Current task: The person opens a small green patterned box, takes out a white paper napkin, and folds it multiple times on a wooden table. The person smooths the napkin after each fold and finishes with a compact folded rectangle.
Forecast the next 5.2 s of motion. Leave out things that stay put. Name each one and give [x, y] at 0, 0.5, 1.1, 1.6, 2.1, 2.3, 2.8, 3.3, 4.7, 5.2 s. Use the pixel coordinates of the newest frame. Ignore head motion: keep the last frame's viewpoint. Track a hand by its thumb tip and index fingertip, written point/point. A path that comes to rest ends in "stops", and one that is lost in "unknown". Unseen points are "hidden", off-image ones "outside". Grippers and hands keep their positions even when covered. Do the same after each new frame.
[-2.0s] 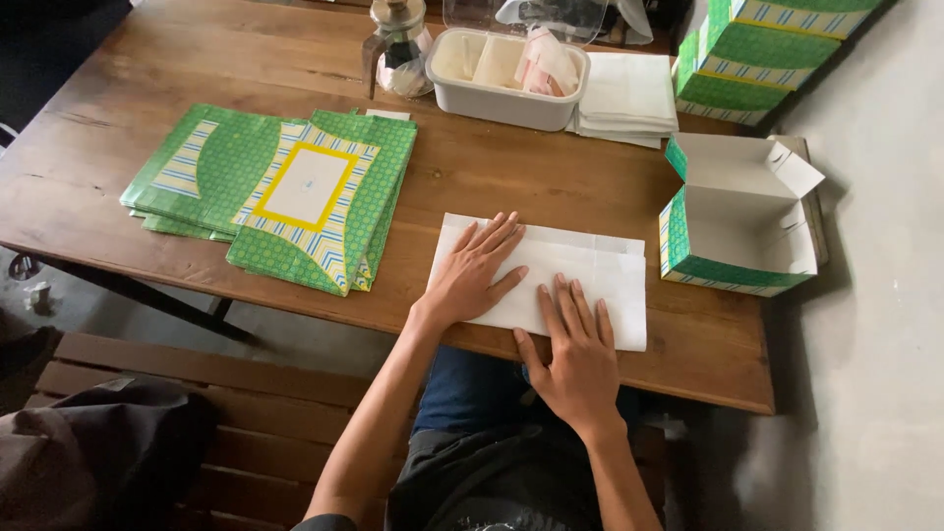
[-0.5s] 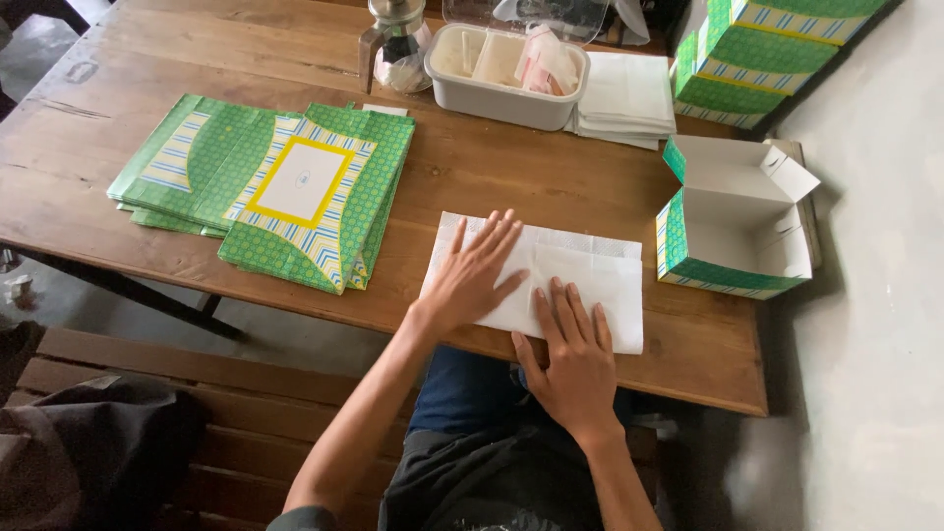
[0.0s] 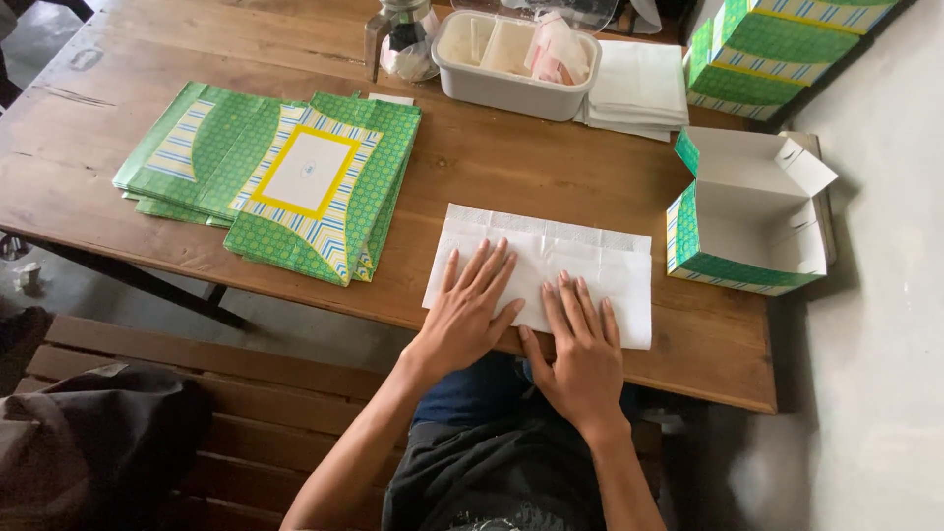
left hand: [522, 307]/[515, 255] [502, 301]/[476, 245] [503, 300]/[473, 246] [503, 301]/[471, 246] [503, 300]/[471, 246] [504, 300]/[472, 246] [646, 408]/[623, 320] [492, 346]/[446, 289] [490, 340]/[449, 283] [476, 293]/[475, 263]
right hand: [519, 329]/[544, 285] [519, 328]/[544, 285] [521, 328]/[544, 284] [523, 328]/[545, 284] [580, 330]/[606, 286] [595, 331]/[625, 288] [604, 338]/[624, 287] [610, 333]/[626, 288] [635, 363]/[656, 320] [621, 368]/[605, 339]

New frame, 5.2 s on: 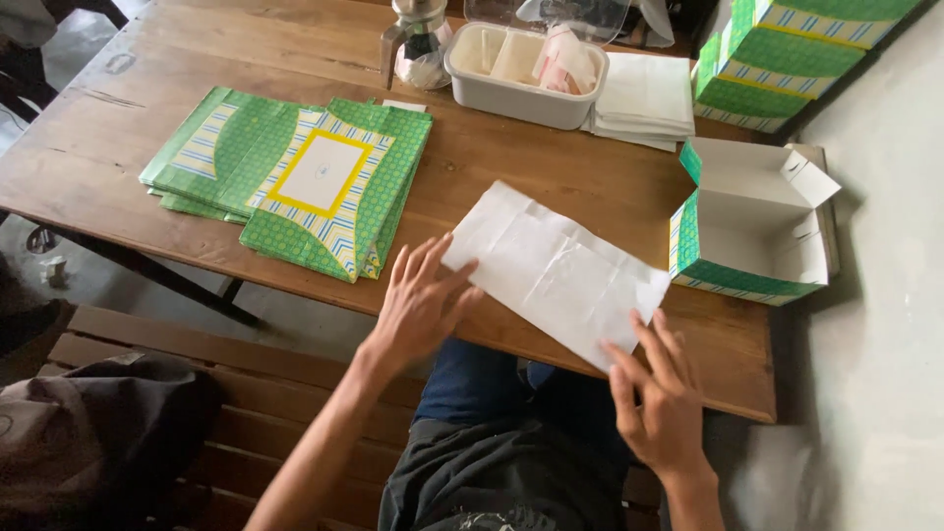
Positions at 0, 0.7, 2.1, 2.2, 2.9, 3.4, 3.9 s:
white paper napkin: [556, 274] [567, 261] [565, 249] [565, 249] [565, 271] stops
left hand: [477, 292]/[477, 263] [531, 192]/[541, 179] [527, 152]/[525, 147] [525, 150]/[523, 147] [513, 222]/[526, 213] [512, 226]/[526, 220] [520, 267]/[525, 220]
right hand: [617, 368]/[603, 341] [507, 325]/[503, 289] [557, 233]/[554, 233] [556, 242]/[548, 237] [565, 256]/[556, 243] [566, 248]/[564, 230] [568, 250]/[562, 236]

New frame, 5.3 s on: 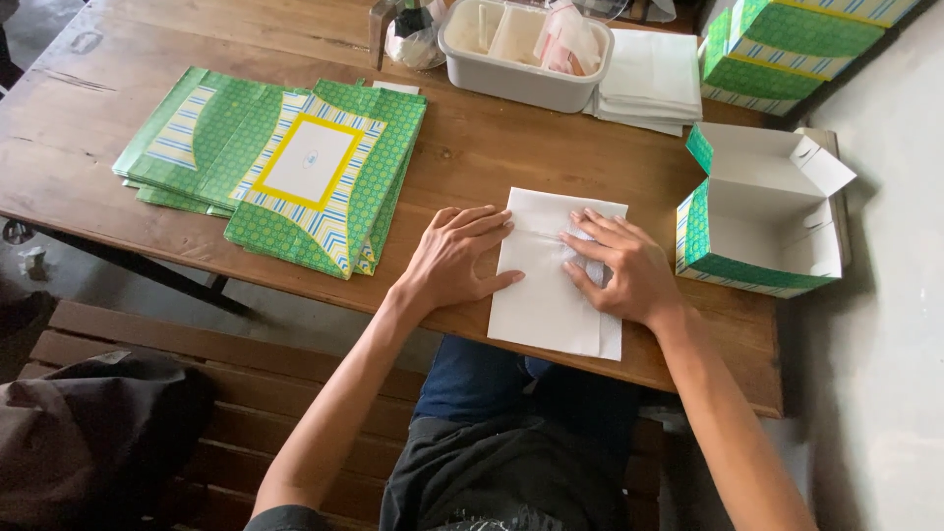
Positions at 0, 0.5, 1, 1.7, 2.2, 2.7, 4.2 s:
left hand: [516, 281]/[512, 228] [515, 279]/[511, 231] [508, 255]/[512, 234] [509, 264]/[510, 234] [509, 262]/[509, 236] [518, 211]/[506, 208] [524, 227]/[514, 190]
right hand: [568, 269]/[560, 241] [569, 269]/[560, 243] [574, 261]/[566, 244] [573, 260]/[566, 242] [575, 260]/[567, 241] [576, 260]/[567, 243] [497, 244]/[529, 197]

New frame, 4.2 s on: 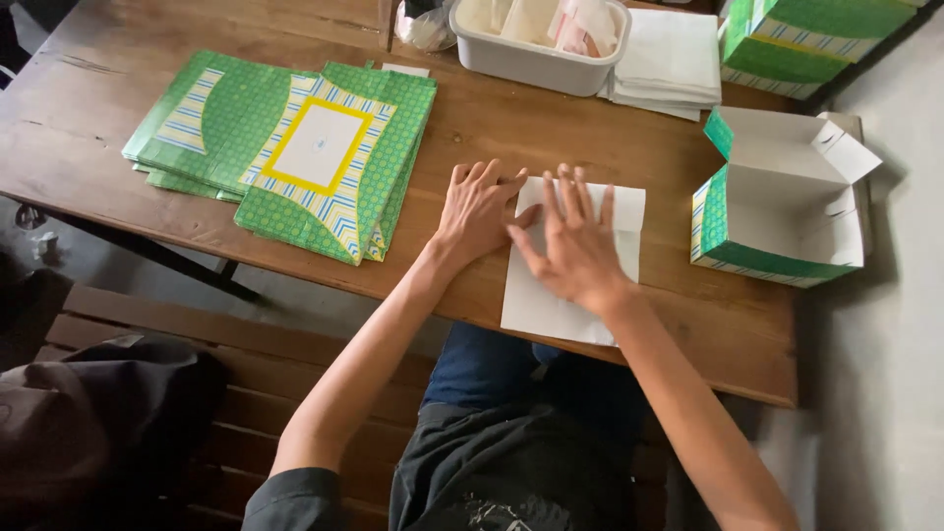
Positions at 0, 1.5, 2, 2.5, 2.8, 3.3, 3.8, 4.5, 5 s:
white paper napkin: [572, 261] [581, 260] [577, 261] [576, 262] [575, 262] [573, 264] [573, 265] [572, 269] [570, 281]
left hand: [536, 213]/[527, 174] [663, 237]/[642, 179] [591, 226]/[553, 171] [567, 224]/[538, 172] [555, 213]/[536, 171] [559, 230]/[555, 167] [556, 228]/[553, 182] [556, 225]/[571, 183] [552, 230]/[570, 211]
right hand: [509, 230]/[542, 181] [615, 229]/[624, 180] [617, 221]/[631, 179] [573, 215]/[580, 180] [616, 221]/[624, 186] [616, 226]/[628, 188] [613, 225]/[620, 189] [587, 239]/[601, 180] [614, 247]/[611, 226]

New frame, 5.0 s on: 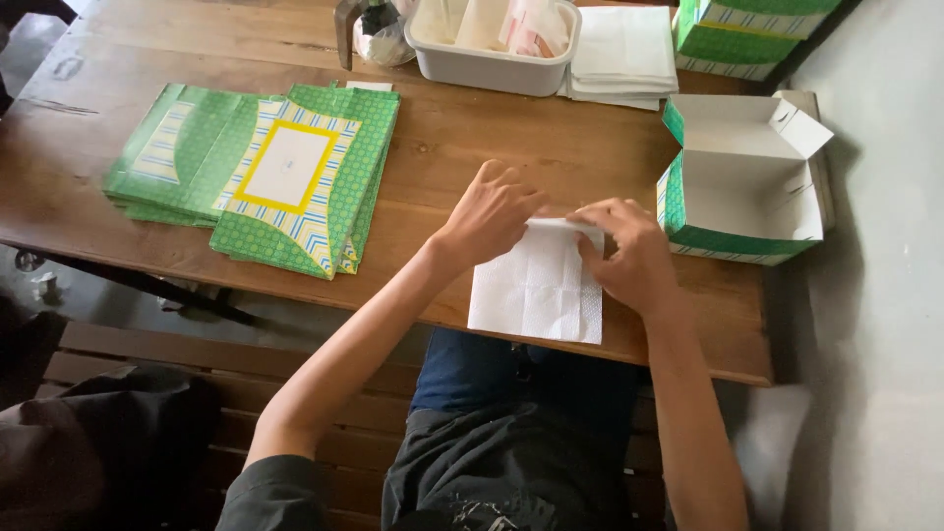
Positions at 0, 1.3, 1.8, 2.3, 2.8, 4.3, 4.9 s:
left hand: [517, 229]/[533, 208] [519, 327]/[508, 271] [518, 325]/[510, 273] [508, 315]/[489, 283] [516, 322]/[502, 276] [553, 283]/[529, 241] [578, 291]/[539, 226]
right hand: [577, 241]/[572, 220] [620, 259]/[585, 240] [603, 255]/[572, 230] [483, 255]/[483, 225] [552, 273]/[567, 235] [565, 273]/[578, 235] [553, 278]/[578, 235]

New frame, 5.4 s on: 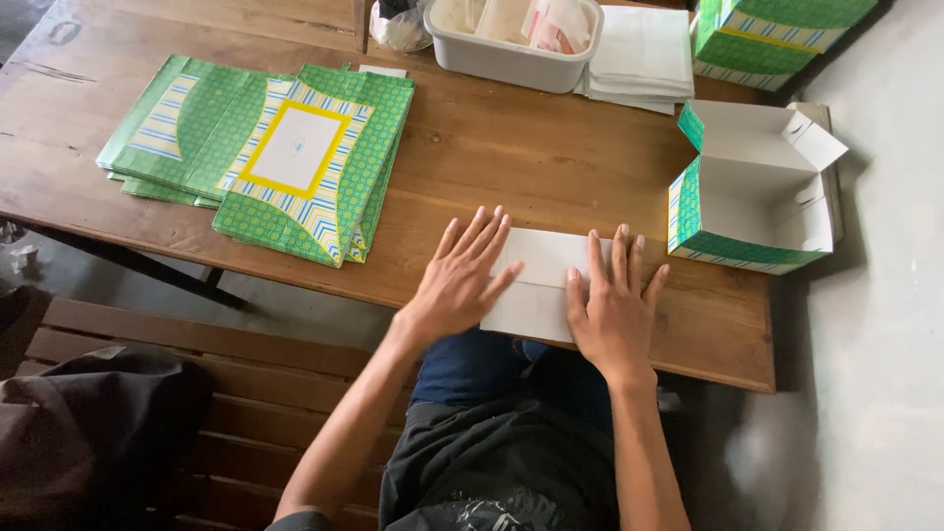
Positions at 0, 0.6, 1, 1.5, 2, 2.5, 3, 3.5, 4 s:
white paper napkin: [546, 285] [550, 286] [551, 285] [550, 291] [552, 306] [561, 314] [552, 320] [548, 301] [545, 302]
left hand: [521, 272]/[507, 218] [507, 277]/[511, 225] [514, 274]/[534, 228] [513, 276]/[548, 239] [511, 288]/[534, 273] [507, 324]/[526, 298] [521, 356]/[527, 301] [525, 311]/[523, 276] [521, 314]/[509, 257]
right hand: [572, 272]/[592, 233] [586, 290]/[601, 234] [588, 297]/[593, 242] [591, 293]/[600, 260] [596, 305]/[598, 288] [601, 336]/[589, 306] [584, 363]/[586, 318] [578, 319]/[585, 285] [520, 313]/[543, 271]

